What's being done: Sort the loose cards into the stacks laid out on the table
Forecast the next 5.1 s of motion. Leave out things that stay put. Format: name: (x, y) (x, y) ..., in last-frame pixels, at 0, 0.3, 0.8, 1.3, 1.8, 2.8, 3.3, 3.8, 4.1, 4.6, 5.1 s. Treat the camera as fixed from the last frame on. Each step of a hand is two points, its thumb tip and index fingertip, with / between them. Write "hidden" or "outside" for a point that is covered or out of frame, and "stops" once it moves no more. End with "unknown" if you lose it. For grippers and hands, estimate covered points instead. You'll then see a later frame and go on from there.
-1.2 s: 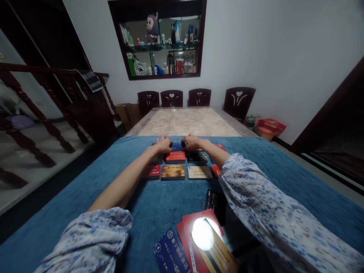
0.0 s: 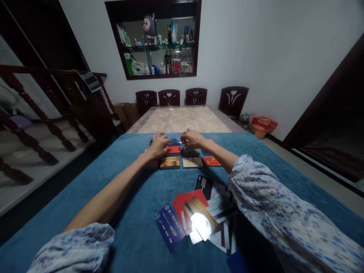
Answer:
gold card: (201, 217) (201, 217) (201, 217) (201, 217) (201, 217) (192, 197) (189, 191) (190, 190) (191, 189) (190, 181) (189, 178)
left hand: (168, 145)/(172, 145) (170, 152)/(172, 154) (173, 167)/(178, 168) (183, 189)/(188, 189) (190, 216)/(207, 213) (184, 204)/(191, 193) (181, 195)/(185, 185) (185, 196)/(187, 190) (184, 193)/(188, 189) (182, 181)/(185, 182) (180, 177)/(185, 176)
right hand: (185, 143)/(182, 143) (187, 148)/(185, 149) (194, 160)/(194, 163) (203, 181)/(203, 182) (204, 199)/(204, 198) (201, 210)/(200, 201) (199, 203)/(195, 192) (198, 198)/(196, 192) (199, 193)/(196, 189) (200, 180)/(198, 181) (202, 175)/(197, 174)

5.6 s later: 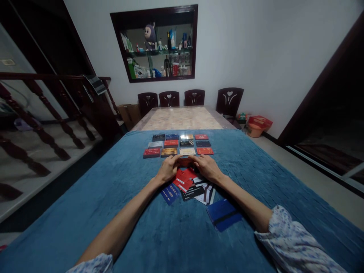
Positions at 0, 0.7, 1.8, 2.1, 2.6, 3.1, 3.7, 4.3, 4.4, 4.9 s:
gold card: (185, 162) (184, 160) (177, 158) (171, 154) (168, 151) stops
left hand: (177, 165)/(183, 157) (176, 162)/(181, 153) (169, 165)/(174, 154) (165, 160)/(169, 151) (163, 157)/(165, 152) (163, 157)/(166, 154) (163, 157)/(165, 153) (166, 157)/(169, 153) (167, 158)/(171, 154) (182, 168)/(186, 163)
right hand: (195, 163)/(189, 157) (193, 163)/(189, 153) (183, 165)/(181, 156) (178, 160)/(178, 155) (173, 156)/(175, 151) (176, 156)/(175, 153) (177, 155)/(176, 153) (184, 153)/(180, 147) (187, 153)/(184, 149) (203, 164)/(200, 162)

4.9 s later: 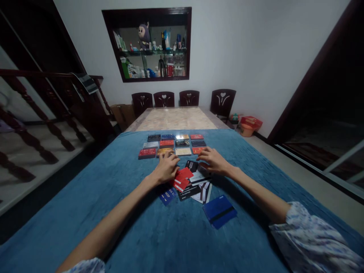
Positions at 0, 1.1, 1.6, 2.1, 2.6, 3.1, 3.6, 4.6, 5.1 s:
silver card: (198, 177) (206, 173) (206, 170) (207, 170) (205, 168) (205, 167) (205, 168) (193, 167) (176, 162)
left hand: (178, 168)/(182, 163) (205, 183)/(202, 180) (202, 176)/(201, 178) (196, 169)/(202, 170) (194, 170)/(202, 164) (194, 172)/(202, 162) (195, 174)/(200, 161) (184, 174)/(188, 165) (167, 169)/(172, 160)
right hand: (199, 163)/(195, 162) (213, 179)/(205, 174) (213, 172)/(209, 171) (216, 166)/(209, 165) (213, 170)/(207, 164) (212, 172)/(207, 161) (212, 173)/(207, 160) (198, 174)/(196, 163) (182, 168)/(180, 159)

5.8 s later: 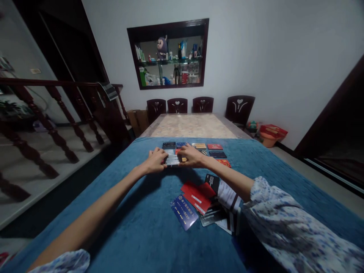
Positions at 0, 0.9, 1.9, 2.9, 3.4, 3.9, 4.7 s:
silver card: (172, 159) (165, 151) stops
left hand: (165, 167)/(169, 161) (159, 156)/(161, 153) (160, 158)/(162, 155) (160, 152)/(163, 150) (164, 166)/(169, 167) (174, 188)/(179, 188) (174, 202)/(178, 198)
right hand: (179, 166)/(180, 160) (172, 156)/(172, 153) (172, 157)/(172, 155) (176, 153)/(174, 150) (186, 158)/(186, 160) (190, 178)/(187, 179) (186, 194)/(184, 192)

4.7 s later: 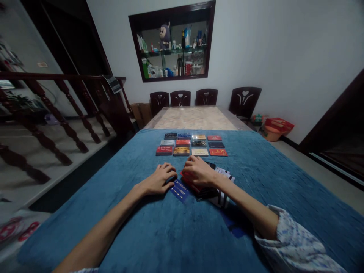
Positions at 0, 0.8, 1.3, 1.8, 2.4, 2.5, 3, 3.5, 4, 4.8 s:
blue card with white lettering: (179, 190) (172, 185) (174, 181) (174, 179) (175, 176) (176, 176) (181, 161) (184, 145) (184, 136) (185, 134)
left hand: (173, 184)/(178, 180) (164, 179)/(167, 178) (169, 188)/(171, 177) (167, 185)/(172, 175) (169, 183)/(173, 175) (169, 182)/(174, 175) (174, 168)/(178, 161) (178, 151)/(182, 145) (179, 141)/(181, 137) (181, 138)/(181, 137)
right hand: (184, 177)/(183, 176) (178, 195)/(180, 182) (180, 189)/(178, 177) (182, 187)/(181, 175) (183, 184)/(182, 172) (184, 183)/(182, 171) (188, 169)/(186, 159) (190, 152)/(189, 145) (190, 141)/(190, 137) (190, 138)/(190, 135)

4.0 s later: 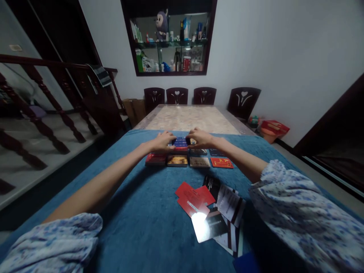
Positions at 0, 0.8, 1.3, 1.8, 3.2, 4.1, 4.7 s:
left hand: (175, 148)/(177, 142) (177, 143)/(176, 140) (176, 143)/(176, 142) (176, 143)/(177, 142) (172, 149)/(176, 147) (174, 184)/(186, 179) (176, 194)/(186, 187)
right hand: (188, 148)/(187, 142) (188, 143)/(187, 139) (187, 143)/(186, 140) (188, 143)/(185, 140) (191, 143)/(191, 145) (200, 176)/(198, 176) (192, 199)/(189, 192)

